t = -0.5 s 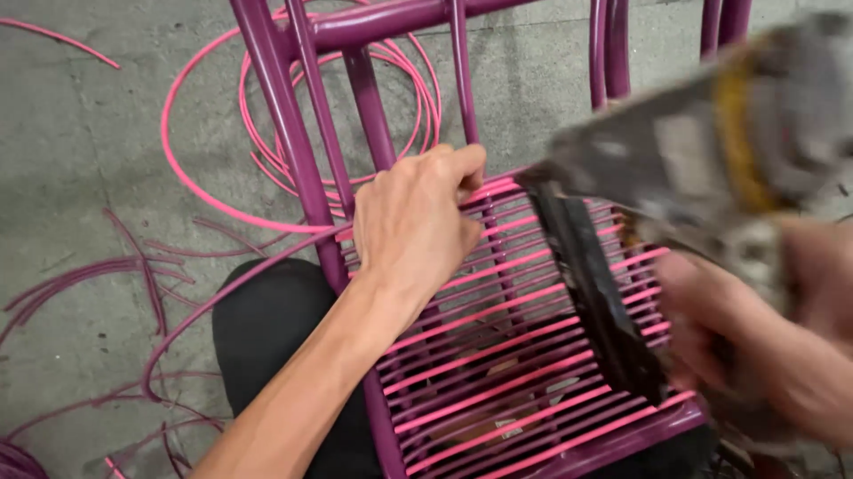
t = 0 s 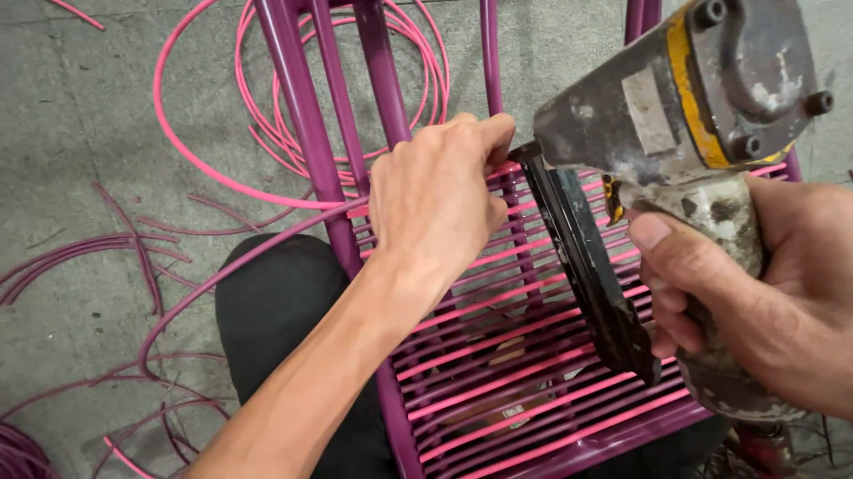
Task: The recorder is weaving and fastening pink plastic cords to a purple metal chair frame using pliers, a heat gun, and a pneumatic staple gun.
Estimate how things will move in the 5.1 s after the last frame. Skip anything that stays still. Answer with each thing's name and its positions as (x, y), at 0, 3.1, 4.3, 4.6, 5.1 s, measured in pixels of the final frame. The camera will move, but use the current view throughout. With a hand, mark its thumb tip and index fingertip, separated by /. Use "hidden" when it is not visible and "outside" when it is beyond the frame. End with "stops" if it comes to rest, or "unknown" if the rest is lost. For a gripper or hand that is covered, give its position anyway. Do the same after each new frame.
purple metal chair: (546, 239) (568, 181) (579, 199) (567, 183) (586, 191)
coiled pink cord: (320, 120) (312, 91) (284, 111) (301, 119) (310, 121)
purple cord strand: (227, 273) (173, 282) (139, 366) (132, 385) (226, 370)
left hand: (479, 195)/(490, 158) (458, 168)/(453, 155) (322, 197)/(260, 154) (326, 183)/(319, 147) (371, 211)/(339, 169)
right hand: (653, 231)/(662, 262) (840, 157)/(815, 98) (459, 174)/(471, 168) (455, 160)/(468, 153) (492, 171)/(506, 165)

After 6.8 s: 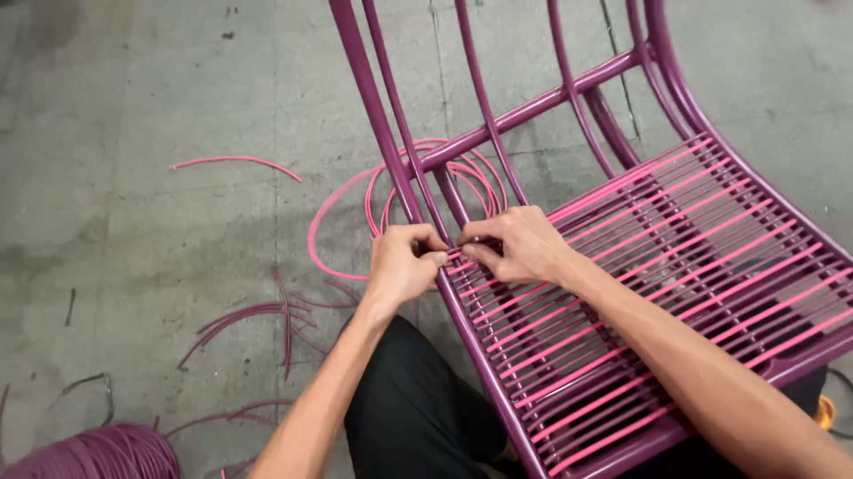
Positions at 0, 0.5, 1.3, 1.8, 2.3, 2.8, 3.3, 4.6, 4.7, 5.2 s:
purple metal chair: (586, 213) (572, 226) (577, 214) (579, 225) (573, 217) (569, 209) (573, 204) (580, 201) (579, 204) (580, 193)
coiled pink cord: (413, 206) (393, 228) (413, 205) (406, 207) (403, 210) (395, 216) (402, 207) (434, 198) (433, 197) (411, 203)
purple cord strand: hidden (312, 333) (319, 342) (323, 331) (320, 326) (322, 340) (322, 323) (348, 318) (343, 318) (340, 322)
left hand: (443, 254)/(441, 249) (427, 225)/(430, 216) (419, 254)/(431, 244) (421, 251)/(428, 240) (420, 256)/(428, 250) (419, 256)/(430, 247) (414, 260)/(432, 249) (416, 271)/(437, 249) (417, 272)/(440, 247) (435, 265)/(450, 249)
right hand: (468, 253)/(467, 247) (455, 228)/(450, 217) (452, 237)/(450, 230) (450, 243)/(446, 236) (449, 241)/(450, 234) (449, 242)/(450, 237) (453, 244)/(455, 241) outside unknown

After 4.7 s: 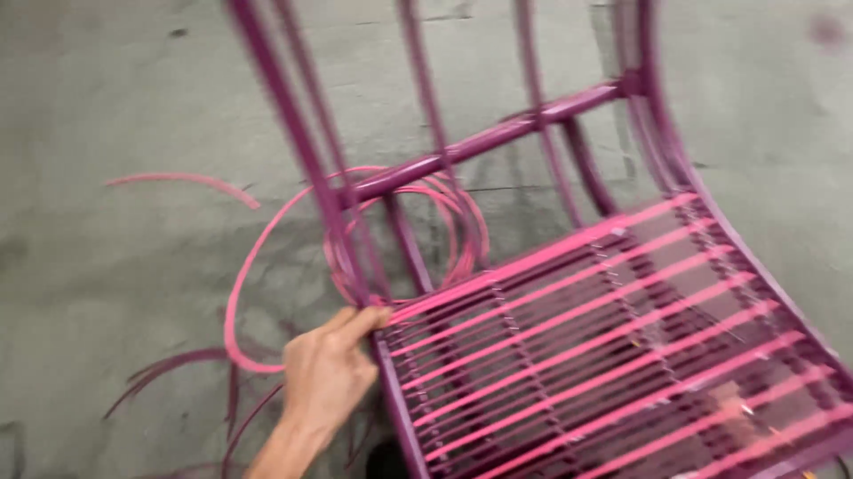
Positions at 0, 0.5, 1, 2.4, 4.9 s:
purple metal chair: (540, 266) (538, 266) (501, 245) (531, 254) (545, 283)
pneumatic staple gun: hidden hidden (649, 319) (522, 327) hidden
coiled pink cord: (373, 253) (355, 262) (343, 262) (327, 263) (366, 256)
left hand: (352, 343)/(380, 314) (371, 339)/(389, 321) (378, 348)/(392, 324) (383, 354)/(393, 311) (372, 324)/(377, 316)

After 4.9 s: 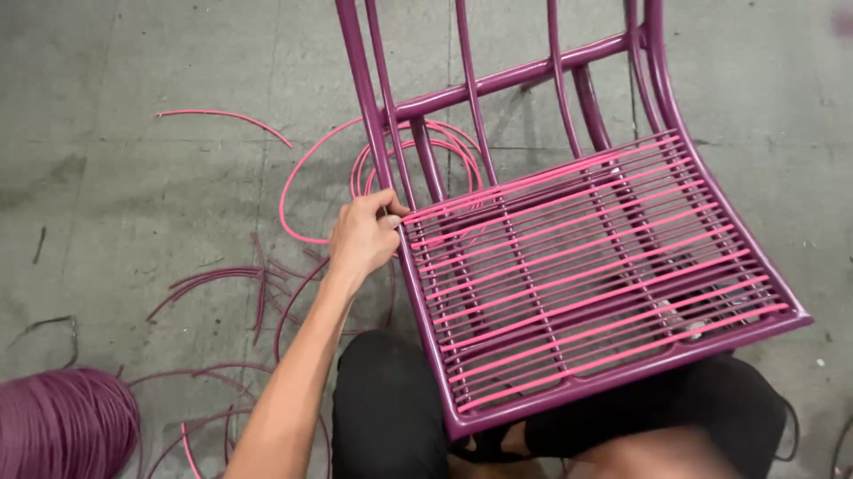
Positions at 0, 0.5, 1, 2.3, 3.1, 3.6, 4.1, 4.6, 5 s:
purple metal chair: (540, 193) (540, 176) (551, 182) (543, 185) (504, 178) (516, 200) stops
yellow-handled pliers: hidden hidden (503, 382) (421, 308) stops
coiled pink cord: (393, 173) (390, 173) (400, 184) (406, 177) (406, 177) (406, 177) (406, 177) (406, 177) (419, 193)
purple cord strand: (296, 293) (303, 293) hidden (280, 225) stops
long purple cord: hidden hidden hidden hidden hidden hidden hidden outside (455, 40)
left hand: (396, 216)/(401, 211) (396, 217)/(403, 209) (414, 234)/(411, 218) (459, 312)/(422, 287) (239, 358)/(219, 368) unknown

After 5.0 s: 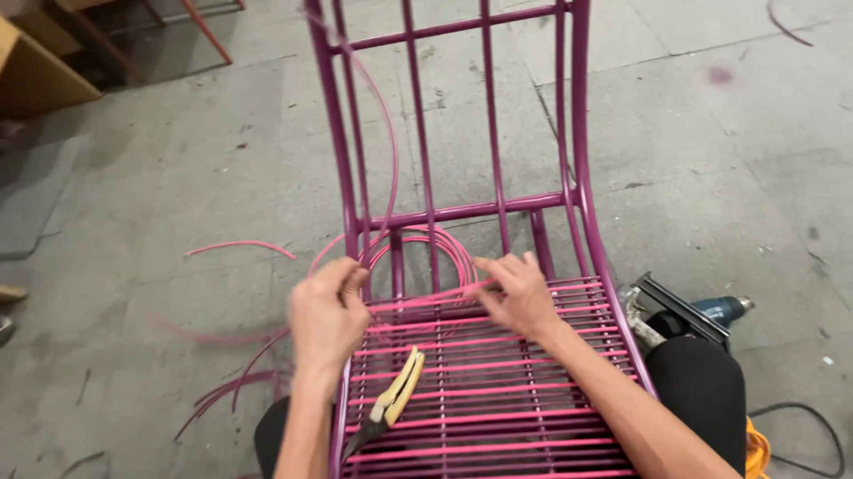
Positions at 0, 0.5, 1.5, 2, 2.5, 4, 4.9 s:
coiled pink cord: (407, 273) (415, 273) (402, 284) (416, 272) (404, 294) (395, 278) (389, 268)
long purple cord: (393, 173) (422, 276) (388, 261) (347, 284) (508, 267) (354, 273) (379, 243)
left hand: (356, 272)/(359, 268) (367, 296)/(379, 289) (324, 269)/(337, 259) (431, 261)/(447, 253) (480, 264)/(472, 264) (538, 280)/(534, 271) (548, 258)/(551, 257)
right hand: (468, 294)/(476, 263) (482, 275)/(487, 267) (452, 263)/(451, 252) (525, 236)/(531, 236) (536, 259)/(535, 269) (549, 253)/(548, 261) (579, 248)/(576, 243)

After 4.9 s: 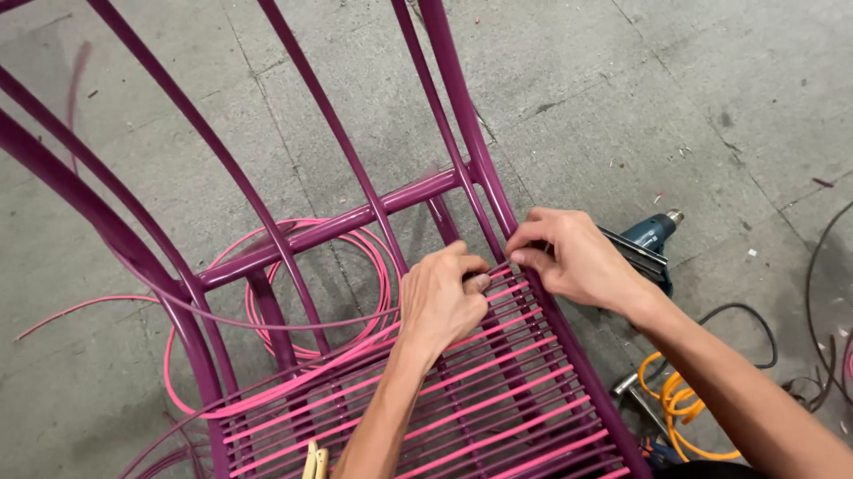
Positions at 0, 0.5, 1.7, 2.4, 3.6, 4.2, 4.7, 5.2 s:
coiled pink cord: (300, 313) (307, 303) (306, 367) (336, 332) (336, 319) (323, 318) stops
long purple cord: (253, 325) (262, 328) (36, 268) (300, 350) (310, 355) (304, 353) stops
right hand: (518, 256)/(512, 250) (509, 271)/(501, 265) (305, 250)/(287, 229) (521, 285)/(517, 274) (528, 268)/(519, 256) (528, 279)/(504, 264) (522, 281)/(493, 261) (514, 269)/(500, 262)

